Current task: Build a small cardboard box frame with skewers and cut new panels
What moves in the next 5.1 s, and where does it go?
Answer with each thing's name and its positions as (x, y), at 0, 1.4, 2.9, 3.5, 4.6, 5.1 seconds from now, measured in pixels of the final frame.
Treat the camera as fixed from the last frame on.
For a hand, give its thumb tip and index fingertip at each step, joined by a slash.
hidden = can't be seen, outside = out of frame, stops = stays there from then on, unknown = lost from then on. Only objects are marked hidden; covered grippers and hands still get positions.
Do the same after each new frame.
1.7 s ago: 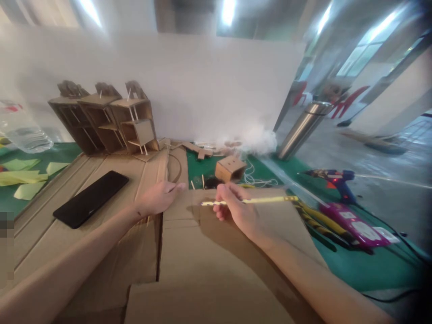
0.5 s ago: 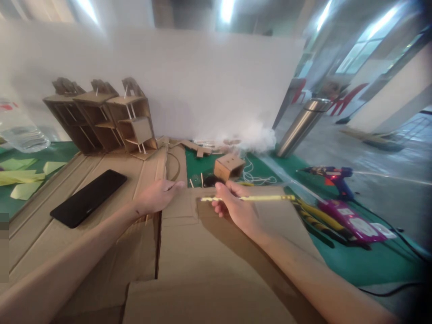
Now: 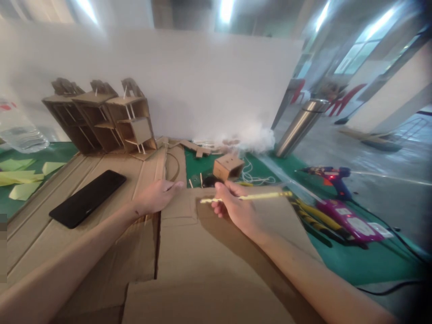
yellow patterned pencil: (246, 197) (244, 193) (238, 180) stops
left hand: (186, 183)/(169, 197) (187, 183)/(169, 198) (184, 181)/(177, 200) stops
right hand: (215, 181)/(218, 200) (213, 177)/(217, 195) (198, 174)/(206, 192) (199, 174)/(206, 190) (198, 175)/(206, 191) (198, 177)/(208, 194)

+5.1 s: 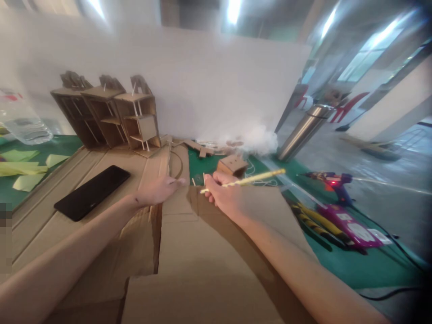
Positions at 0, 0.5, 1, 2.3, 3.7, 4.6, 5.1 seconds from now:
yellow patterned pencil: (243, 181) (243, 181) (248, 193) (242, 191) (245, 201) (244, 200) (244, 198)
right hand: (203, 175)/(213, 193) (202, 178)/(213, 195) (206, 184)/(213, 204) (202, 188)/(214, 208) (204, 188)/(210, 209) (205, 183)/(209, 202) (207, 181)/(209, 200)

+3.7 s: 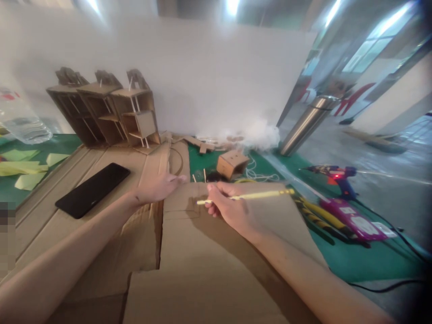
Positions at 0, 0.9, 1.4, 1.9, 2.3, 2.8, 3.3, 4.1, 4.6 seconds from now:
yellow patterned pencil: (246, 196) (245, 195) (246, 193) (245, 188) (245, 177) (242, 185) (242, 185) (240, 182) (245, 195)
right hand: (205, 183)/(210, 204) (206, 179)/(210, 197) (207, 177)/(209, 196) (214, 171)/(211, 194) (204, 164)/(203, 187) (201, 170)/(208, 189) (201, 170)/(208, 189) (200, 169)/(207, 189) (199, 186)/(207, 208)

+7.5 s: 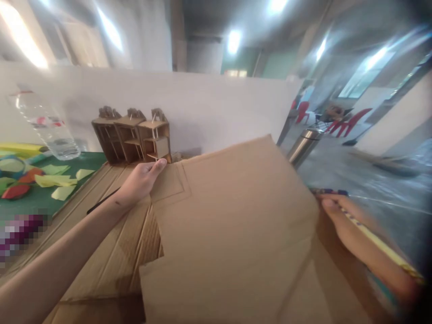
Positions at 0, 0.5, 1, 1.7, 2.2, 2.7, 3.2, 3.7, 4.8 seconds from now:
yellow patterned pencil: hidden (345, 90) (263, 150) (260, 189) (249, 184) (243, 171) (312, 232) (295, 318) outside
large notched cardboard sheet: (246, 252) (322, 211) (276, 236) (261, 276) (254, 272) (259, 268) (258, 250) stops
left hand: (168, 161)/(163, 179) (174, 158)/(169, 185) (188, 168)/(189, 176) (185, 198)/(183, 204) (182, 201)/(178, 206) (188, 201)/(183, 210) (185, 194)/(183, 197) (205, 189)/(202, 177) (209, 196)/(203, 184)

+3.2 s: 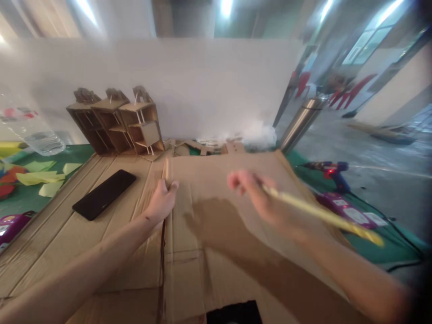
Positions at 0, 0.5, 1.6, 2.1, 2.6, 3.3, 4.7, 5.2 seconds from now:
yellow patterned pencil: (311, 209) (290, 294) (269, 305) (267, 306) (265, 308) (303, 310) (218, 229) (219, 221)
left hand: (177, 181)/(175, 184) (198, 173)/(195, 161) (203, 180)/(197, 169) stops
right hand: (243, 172)/(237, 185) (216, 248)/(215, 267) (218, 253)/(221, 285) (218, 256)/(222, 289) (218, 255)/(223, 290) (217, 269)/(238, 309) (178, 237)/(203, 246) (184, 227)/(204, 242)

